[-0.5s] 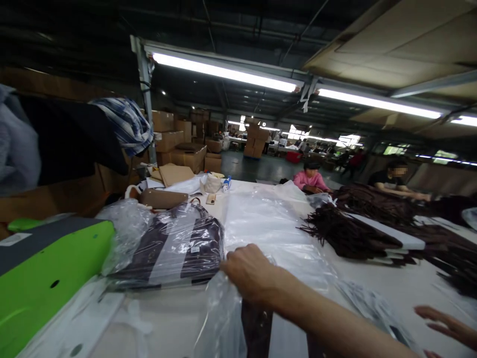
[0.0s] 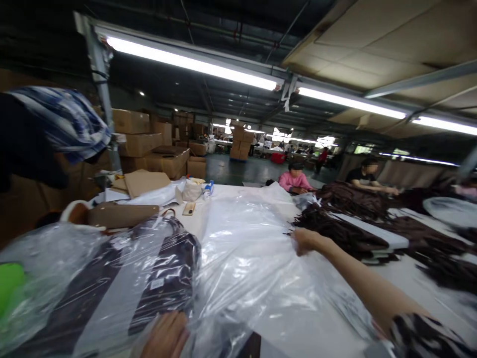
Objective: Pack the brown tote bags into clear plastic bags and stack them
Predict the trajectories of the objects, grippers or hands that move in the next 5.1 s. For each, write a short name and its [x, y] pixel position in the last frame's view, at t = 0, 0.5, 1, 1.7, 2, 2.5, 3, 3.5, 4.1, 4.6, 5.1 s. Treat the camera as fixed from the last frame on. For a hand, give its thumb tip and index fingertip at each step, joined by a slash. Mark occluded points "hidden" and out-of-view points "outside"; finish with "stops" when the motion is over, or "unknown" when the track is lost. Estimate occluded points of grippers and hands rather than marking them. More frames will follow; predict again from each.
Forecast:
brown tote bag with white band: [265, 348] [265, 348] outside outside outside outside outside outside outside outside outside
clear plastic bag: [250, 283] [262, 255] stops
left hand: [200, 315]/[199, 316] [236, 248]/[231, 242] outside/[195, 348] outside outside outside outside/[216, 357] [225, 331]/[217, 333] outside outside/[208, 355] [211, 349]/[208, 353]
right hand: [300, 252]/[297, 247] [284, 261]/[278, 243] outside outside outside outside outside outside outside outside outside

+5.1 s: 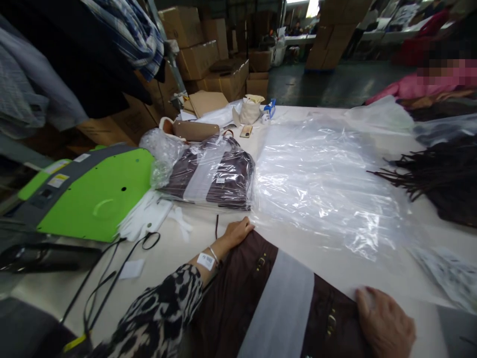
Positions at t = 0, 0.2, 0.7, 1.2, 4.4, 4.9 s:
brown tote bag with white band: [279, 308] [276, 318] [267, 333] [265, 330] [286, 267] [285, 268]
left hand: [253, 225]/[250, 226] [251, 223]/[249, 223] [222, 275]/[221, 278] [228, 295]/[234, 290] unknown
right hand: [359, 293]/[365, 283] [357, 288]/[372, 280] [273, 249]/[277, 233] [246, 236]/[248, 232] [239, 232]/[240, 220] [240, 231]/[240, 220]

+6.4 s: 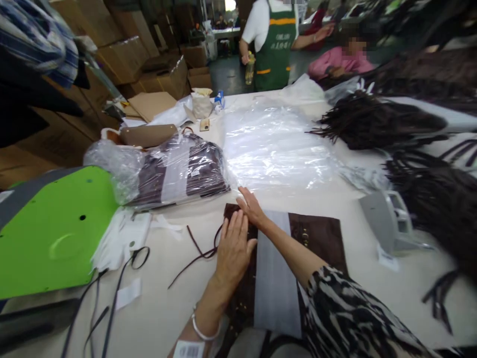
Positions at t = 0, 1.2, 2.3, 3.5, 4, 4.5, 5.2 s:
brown tote bag with white band: [276, 271] [272, 264] [282, 260] stops
left hand: [247, 241]/[243, 221] [236, 238]/[228, 223] [239, 236]/[230, 222] [246, 216]/[241, 202] [288, 260]/[287, 263] [318, 276]/[313, 281] [318, 268]/[316, 264]
right hand: [240, 203]/[239, 192] [364, 272]/[359, 273] [349, 269]/[344, 270] [309, 219]/[314, 206] [319, 263]/[324, 267] [329, 267]/[330, 267] [326, 276]/[321, 271]

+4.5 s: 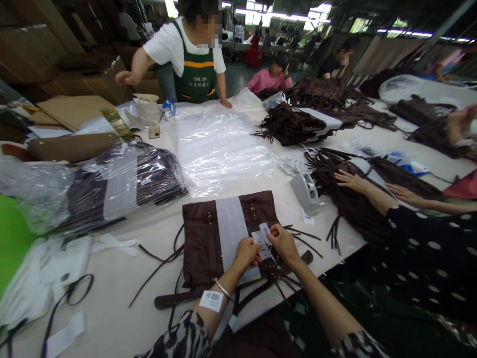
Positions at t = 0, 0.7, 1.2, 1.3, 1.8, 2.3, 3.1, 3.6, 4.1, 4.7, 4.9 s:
brown tote bag with white band: [235, 240] [235, 240] [235, 240] [235, 240] [235, 240] [238, 218] [241, 222] [238, 224] [239, 226] [239, 232] [239, 232]
left hand: [263, 244]/[260, 249] [262, 238]/[261, 236] [259, 237]/[259, 236] [250, 242]/[251, 242] [235, 321]/[231, 291] [243, 282]/[237, 271] outside/[255, 344] [225, 274]/[229, 258] [207, 246]/[202, 229] [207, 197]/[204, 188] [204, 200]/[201, 196]
right hand: [269, 234]/[270, 234] [267, 241]/[264, 239] [260, 232]/[264, 237] [260, 231]/[264, 237] [259, 233]/[262, 238] [258, 217]/[266, 220] [263, 220]/[267, 217] [246, 248]/[245, 251] [251, 234]/[254, 219] [250, 195]/[254, 185] [250, 194]/[250, 189]

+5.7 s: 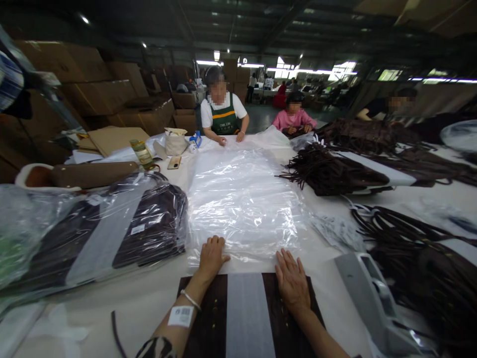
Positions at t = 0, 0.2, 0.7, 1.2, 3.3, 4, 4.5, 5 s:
clear plastic bag: [240, 204] [242, 205] [244, 204] [247, 206] outside hidden hidden hidden
left hand: [225, 253]/[224, 246] [223, 242]/[222, 245] [231, 235]/[228, 240] [241, 239]/[239, 241] outside outside outside outside
right hand: [278, 268]/[277, 253] [278, 268]/[276, 253] [279, 266]/[277, 253] [279, 266]/[276, 254] outside outside unknown

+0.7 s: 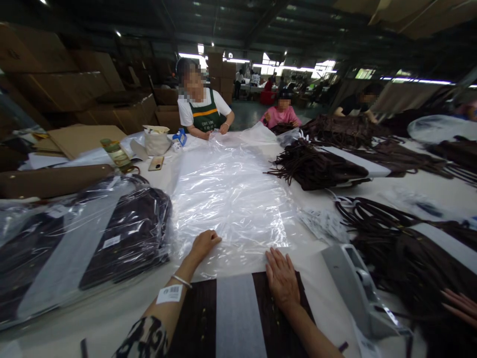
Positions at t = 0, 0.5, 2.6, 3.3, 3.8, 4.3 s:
clear plastic bag: [230, 205] [231, 209] outside hidden hidden hidden
left hand: [218, 238]/[215, 243] [228, 243]/[225, 245] outside outside outside outside
right hand: [268, 265]/[266, 252] [268, 265]/[265, 253] outside outside unknown

